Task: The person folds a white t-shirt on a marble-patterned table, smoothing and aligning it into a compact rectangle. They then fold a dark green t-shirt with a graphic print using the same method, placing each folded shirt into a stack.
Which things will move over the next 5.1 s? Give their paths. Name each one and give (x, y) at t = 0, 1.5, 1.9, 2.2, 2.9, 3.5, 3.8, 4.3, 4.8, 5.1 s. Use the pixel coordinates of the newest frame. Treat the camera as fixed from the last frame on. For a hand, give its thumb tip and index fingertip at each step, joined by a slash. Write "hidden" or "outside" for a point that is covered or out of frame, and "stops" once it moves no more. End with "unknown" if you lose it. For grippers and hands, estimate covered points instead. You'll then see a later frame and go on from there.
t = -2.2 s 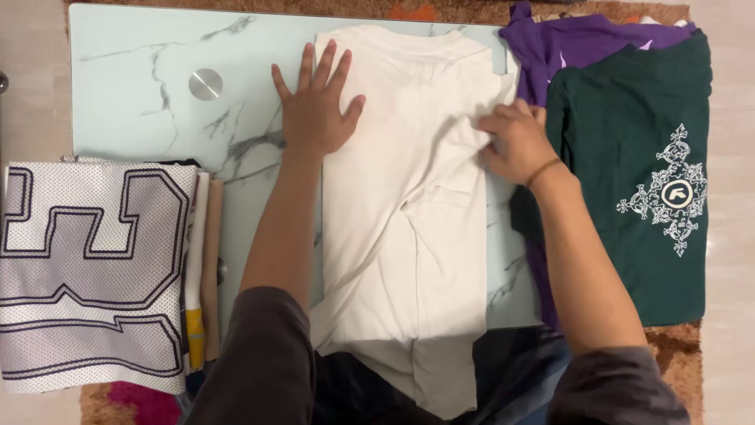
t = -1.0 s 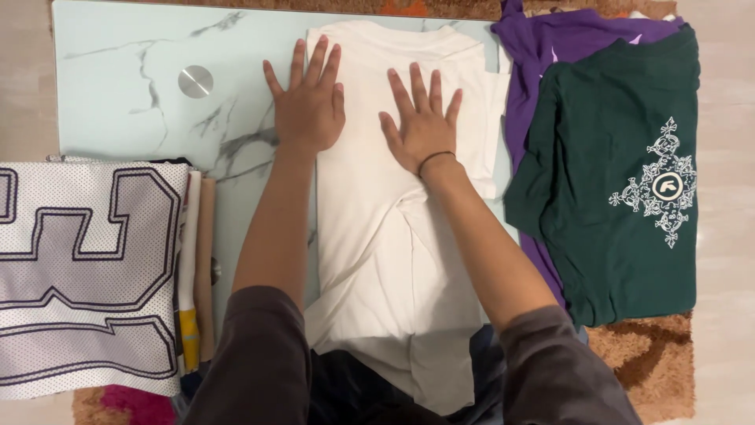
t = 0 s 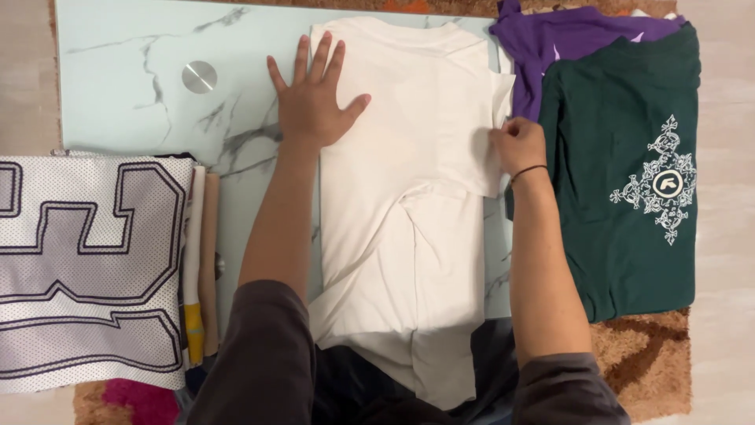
left hand: (368, 95)/(340, 42) (348, 87)/(343, 42) (342, 78)/(344, 42) (346, 79)/(347, 54) (327, 70)/(324, 70) (404, 97)/(417, 72) (394, 86)/(405, 48) (345, 170)/(333, 119) (341, 273)/(319, 258) (351, 314)/(343, 299)
right hand: (494, 134)/(502, 139) (375, 165)/(377, 152) (374, 168)/(374, 168) (384, 133)/(390, 122) (401, 158)/(399, 130) (399, 154)/(397, 104) (378, 149)/(394, 94) (374, 148)/(389, 96) (391, 185)/(407, 155) (398, 273)/(392, 272)

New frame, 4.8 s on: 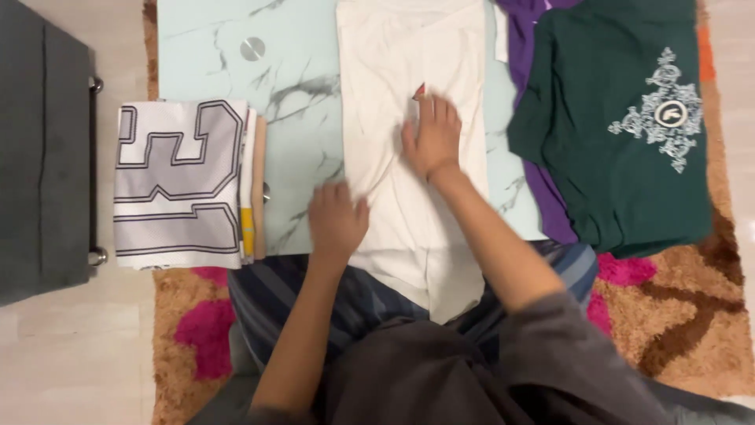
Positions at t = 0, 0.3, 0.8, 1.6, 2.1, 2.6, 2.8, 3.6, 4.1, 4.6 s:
white t-shirt: (413, 136) (415, 133) (415, 157) (419, 169) (420, 168) (420, 178) stops
left hand: (366, 202)/(347, 188) (374, 233)/(366, 219) (393, 260)/(396, 246) (392, 279)/(388, 274) (368, 298)/(366, 293) (384, 303)/(388, 287) (400, 301)/(393, 270) (376, 292)/(375, 273) (376, 290)/(374, 271) (372, 285)/(371, 271)
right hand: (406, 125)/(419, 99) (415, 204)/(411, 205) (394, 228)/(393, 215) (408, 278)/(409, 255) (416, 288)/(418, 259) (416, 307)/(411, 273) (427, 312)/(427, 272) (441, 327)/(441, 290) (438, 310)/(452, 314) (425, 336)/(423, 313)

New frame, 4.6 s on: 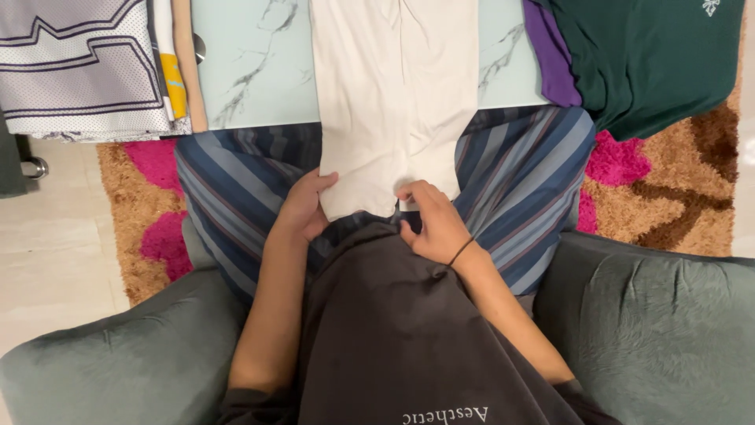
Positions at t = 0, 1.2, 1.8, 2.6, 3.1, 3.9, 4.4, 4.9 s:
white t-shirt: (396, 53) (392, 4) (392, 4) (392, 4) (392, 4) (392, 4) (393, 23) (397, 1)
left hand: (343, 173)/(342, 162) (361, 71)/(342, 29) (336, 63)/(307, 16) (389, 34)/outside (395, 65)/(392, 19) (390, 68)/(380, 20) outside outside
right hand: (402, 223)/(399, 196) (366, 73)/(367, 25) (368, 43)/outside (414, 31)/outside (410, 34)/outside (426, 62)/(436, 14) outside outside

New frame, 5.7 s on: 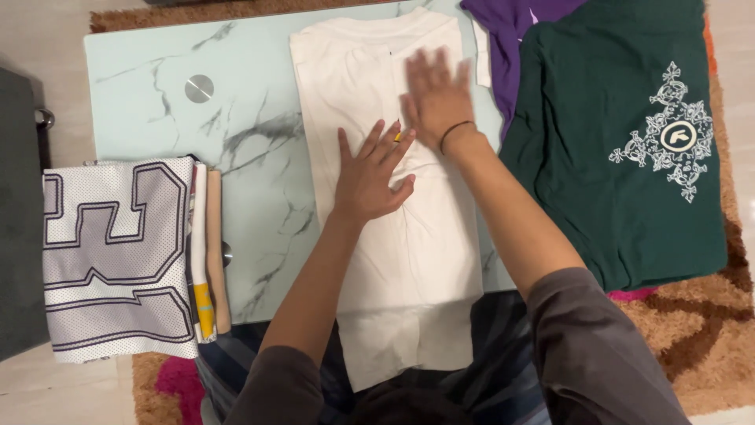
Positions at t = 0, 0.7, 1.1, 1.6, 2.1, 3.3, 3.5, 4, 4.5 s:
white t-shirt: (392, 189) (392, 189) (392, 189) (392, 189) (392, 189) (392, 189) (396, 184) (401, 218) (403, 215)
left hand: (412, 177)/(412, 132) (389, 155)/(393, 145) (371, 182)/(349, 135) (398, 249)/(366, 247) (384, 272)/(379, 280) (349, 314)/(334, 322) (353, 312)/(343, 315) (382, 359)/(380, 346) (383, 379)/(378, 350)
right hand: (403, 96)/(408, 58) (400, 102)/(394, 65) (400, 100)/(396, 68) (390, 99)/(397, 69) (389, 97)/(396, 68) (399, 296)/(412, 291) (408, 284)/(415, 285) (407, 338)/(411, 341) (448, 320)/(473, 301)

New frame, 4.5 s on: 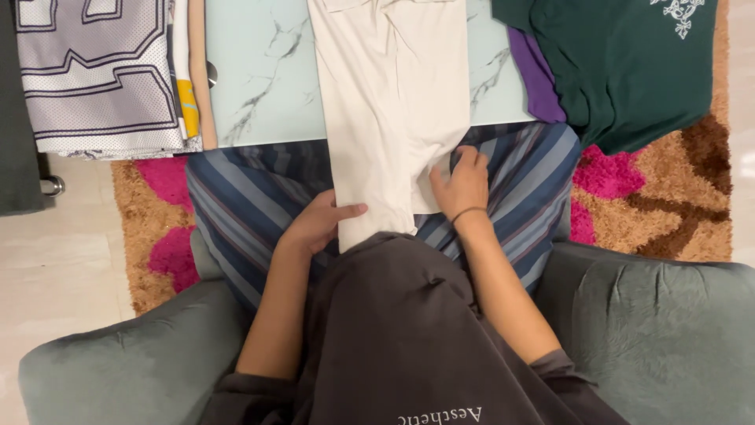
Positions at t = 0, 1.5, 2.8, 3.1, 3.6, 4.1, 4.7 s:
white t-shirt: (394, 65) (400, 82) outside outside outside (376, 4) (381, 8)
left hand: (369, 207)/(365, 194) (352, 238)/(361, 210) outside/(340, 2) outside (336, 109)/(325, 114) (311, 112)/(305, 120) (301, 51)/(286, 49)
right hand: (434, 172)/(460, 154) (469, 220)/(461, 190) outside (441, 37)/(464, 22) (463, 105)/(473, 90) (465, 115)/(464, 120) (472, 60)/(481, 71)

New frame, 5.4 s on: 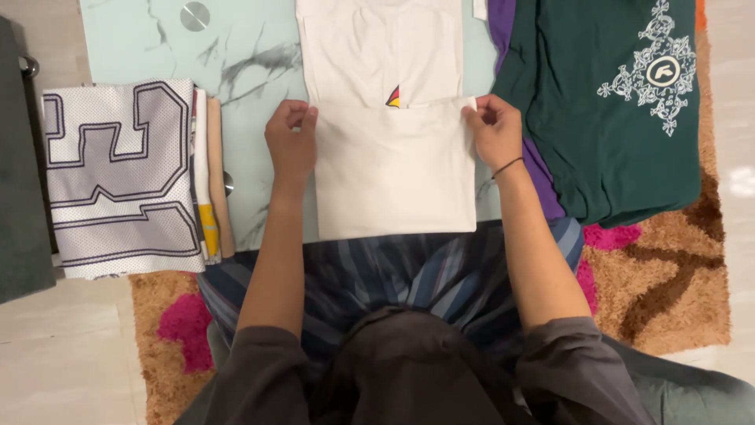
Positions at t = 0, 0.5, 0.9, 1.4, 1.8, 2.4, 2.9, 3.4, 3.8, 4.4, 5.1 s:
left hand: (313, 111)/(309, 109) (310, 95)/(310, 102) (320, 100)/(307, 87) (378, 154)/(363, 115) (361, 146)/(332, 108) (355, 152)/(339, 112) (341, 185)/(324, 153) (388, 169)/(374, 131) stops
right hand: (466, 110)/(468, 108) (464, 89)/(471, 100) (458, 93)/(467, 94) (389, 147)/(384, 108) (390, 145)/(402, 100) (426, 146)/(437, 104) (425, 146)/(434, 103) (425, 147)/(434, 104) (405, 175)/(410, 134) (415, 151)/(424, 111) (412, 158)/(429, 119)

